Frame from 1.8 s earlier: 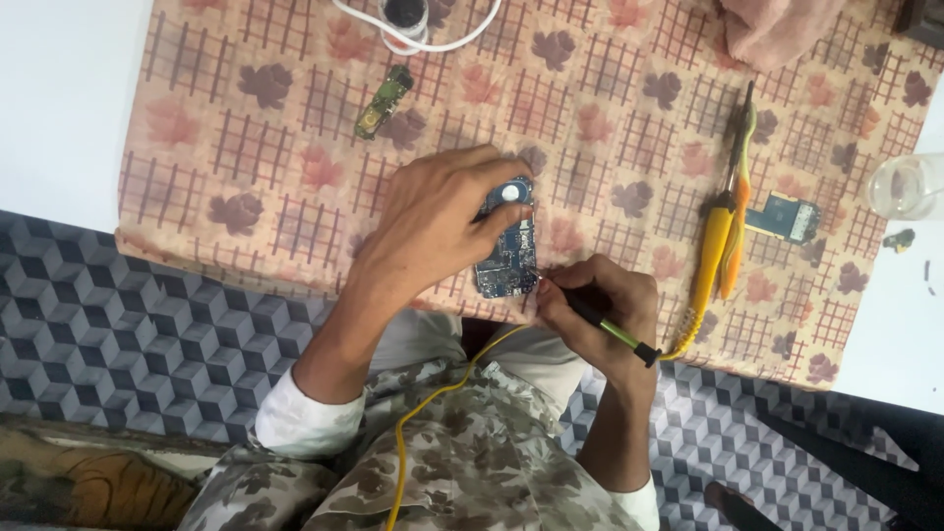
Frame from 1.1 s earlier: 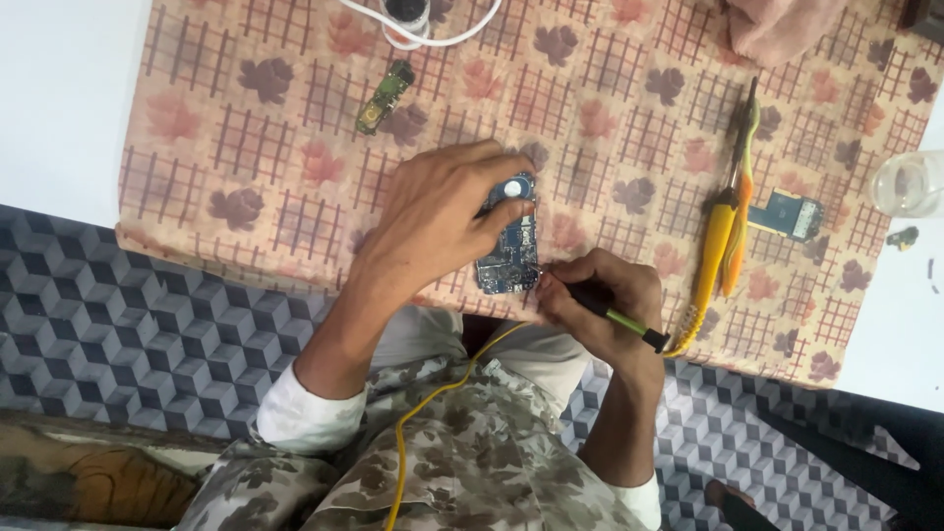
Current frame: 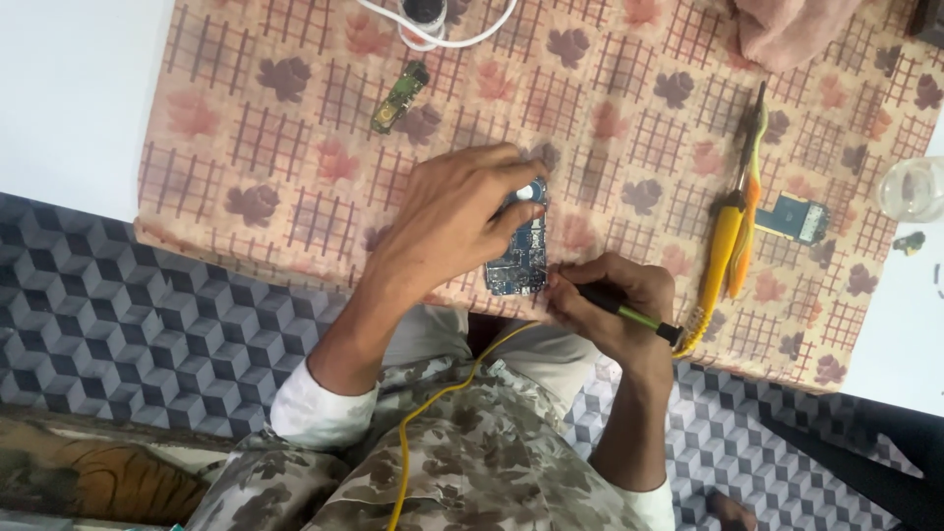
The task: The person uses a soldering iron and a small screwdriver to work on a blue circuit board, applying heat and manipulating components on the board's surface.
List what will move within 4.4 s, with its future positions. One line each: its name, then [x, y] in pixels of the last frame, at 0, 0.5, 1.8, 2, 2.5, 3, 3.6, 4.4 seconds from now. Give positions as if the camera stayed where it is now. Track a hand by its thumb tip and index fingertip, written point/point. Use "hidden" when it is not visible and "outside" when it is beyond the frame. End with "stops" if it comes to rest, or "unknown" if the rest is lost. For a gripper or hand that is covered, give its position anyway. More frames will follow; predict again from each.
blue circuit board with white disc: [518, 236] [520, 236] [534, 237] [539, 233] [532, 236] [530, 236] [528, 246] [526, 246]
black and green screwdriver: [615, 307] [617, 310] [656, 259] [657, 257] [640, 257] [621, 269] stops
left hand: [531, 212]/[534, 173] [535, 212]/[538, 173] [530, 213]/[517, 182] [532, 219]/[521, 202] [531, 221]/[519, 205] [529, 220]/[518, 206] [531, 227]/[508, 222] [530, 228]/[508, 225]
right hand: [560, 286]/[563, 279] [556, 288]/[562, 283] [627, 245]/[617, 246] [637, 241]/[622, 236] [595, 247]/[605, 231] [582, 252]/[592, 239] stops

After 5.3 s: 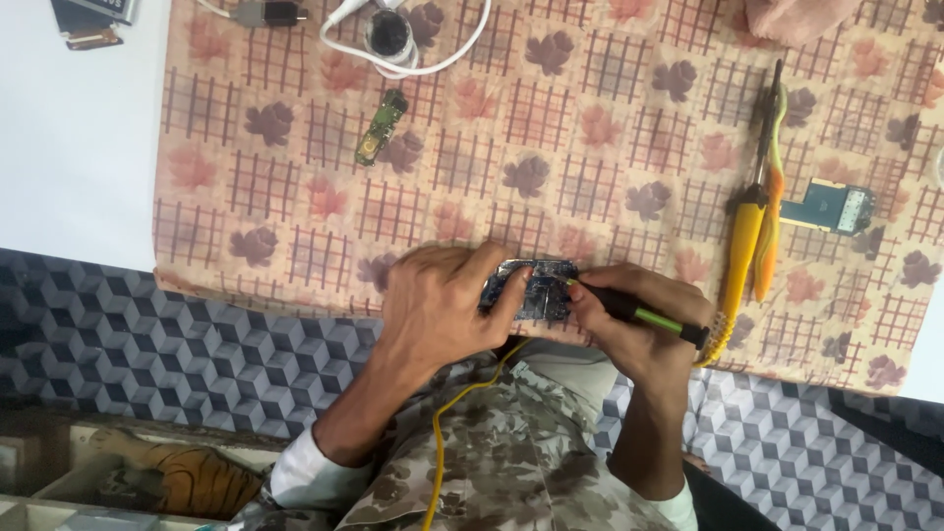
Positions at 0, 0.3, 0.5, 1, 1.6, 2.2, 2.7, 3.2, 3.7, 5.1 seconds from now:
blue circuit board with white disc: [521, 288] [519, 287] [521, 290] [529, 275] [526, 280] [537, 272] [528, 269] [534, 276] stops
black and green screwdriver: [627, 307] [629, 310] [625, 315] [660, 312] [683, 316] [659, 303] [675, 298] [671, 305] [661, 317] [647, 283]
left hand: [520, 269]/[502, 267] [520, 268]/[504, 261] [520, 270]/[506, 262] [522, 256]/[505, 250] [531, 279]/[506, 258] [526, 260]/[511, 249] [526, 271]/[511, 248] [532, 263]/[522, 239] [530, 251]/[526, 226] [529, 265]/[528, 247]
right hand: [580, 292]/[588, 273] [583, 288]/[586, 272] [576, 293]/[583, 277] [619, 285]/[623, 279] [674, 296]/[645, 286] [591, 283]/[612, 260] [656, 295]/[632, 250] [700, 291]/[662, 274] [646, 285]/[642, 281] [609, 274]/[616, 259]

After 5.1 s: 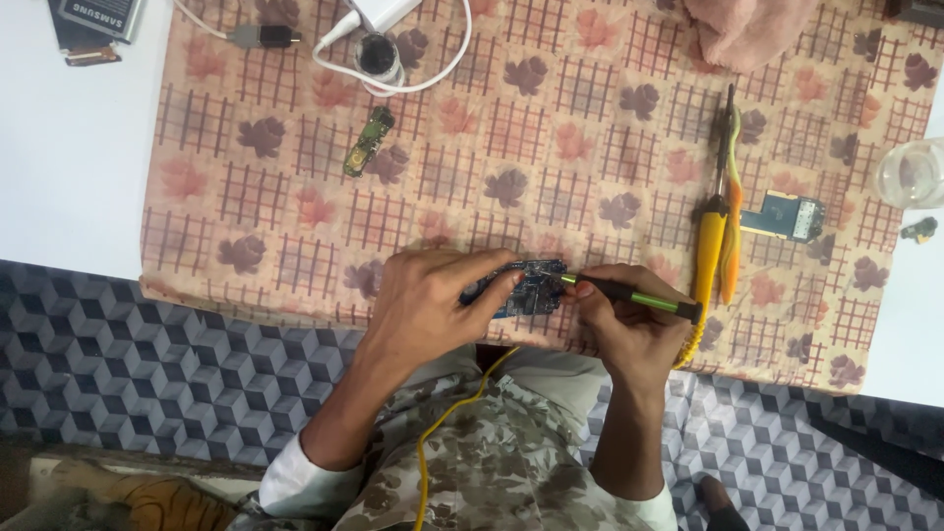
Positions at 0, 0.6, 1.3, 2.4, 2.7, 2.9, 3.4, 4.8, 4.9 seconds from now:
black and green screwdriver: [619, 292] [621, 293] [622, 291] [686, 419] [578, 374] hidden hidden hidden hidden
left hand: [510, 278]/[508, 261] [512, 277]/[510, 258] [515, 276]/[509, 256] [517, 263]/[510, 243] [518, 262]/[508, 239] [523, 265]/[513, 243] [527, 286]/[522, 262] [512, 265]/[510, 241] [514, 265]/[511, 239]
right hand: [584, 284]/[590, 271] [583, 282]/[589, 269] [583, 281]/[589, 266] [644, 408]/[624, 391] [568, 378]/[558, 355] [510, 317]/[511, 303] [527, 285]/[526, 269] [558, 339]/[553, 313] [618, 341]/[613, 326]

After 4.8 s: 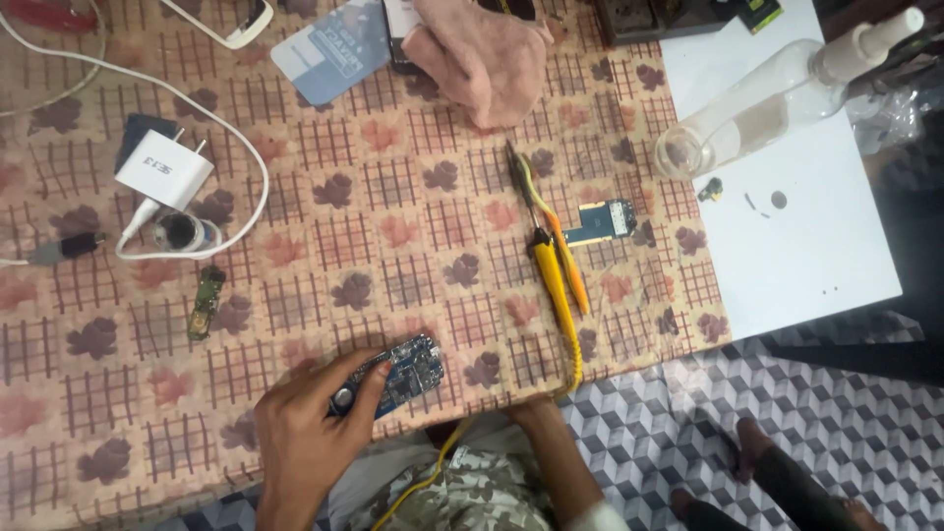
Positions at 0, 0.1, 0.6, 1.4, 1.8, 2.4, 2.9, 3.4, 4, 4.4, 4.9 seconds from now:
black and green screwdriver: hidden hidden [730, 411] [489, 352] [483, 362] [482, 367] [484, 368] [486, 366] [480, 373] [486, 372] [482, 380]
right hand: [495, 397]/[482, 374] [547, 374]/[538, 362] [819, 453]/[707, 392] [450, 358]/[444, 338] [442, 363]/[439, 345] [439, 367]/[439, 349] [444, 368]/[438, 351] [446, 364]/[439, 352] [440, 372]/[434, 358] [445, 370]/[437, 359] [444, 382]/[433, 367]

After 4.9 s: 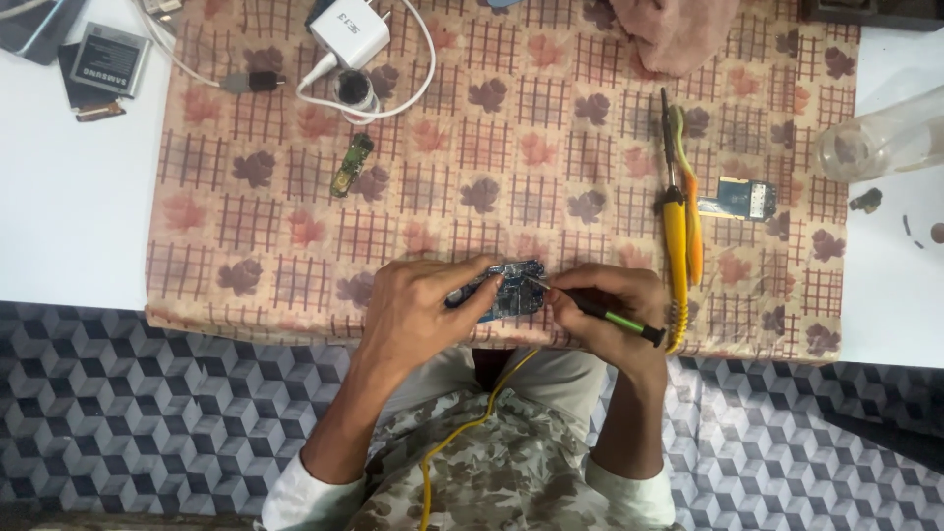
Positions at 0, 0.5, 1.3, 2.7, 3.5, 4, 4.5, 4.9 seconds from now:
right hand: [556, 301]/[550, 284] [565, 301]/[557, 289] [568, 287]/[564, 277] [573, 292]/[566, 279] [556, 295]/[552, 282] stops

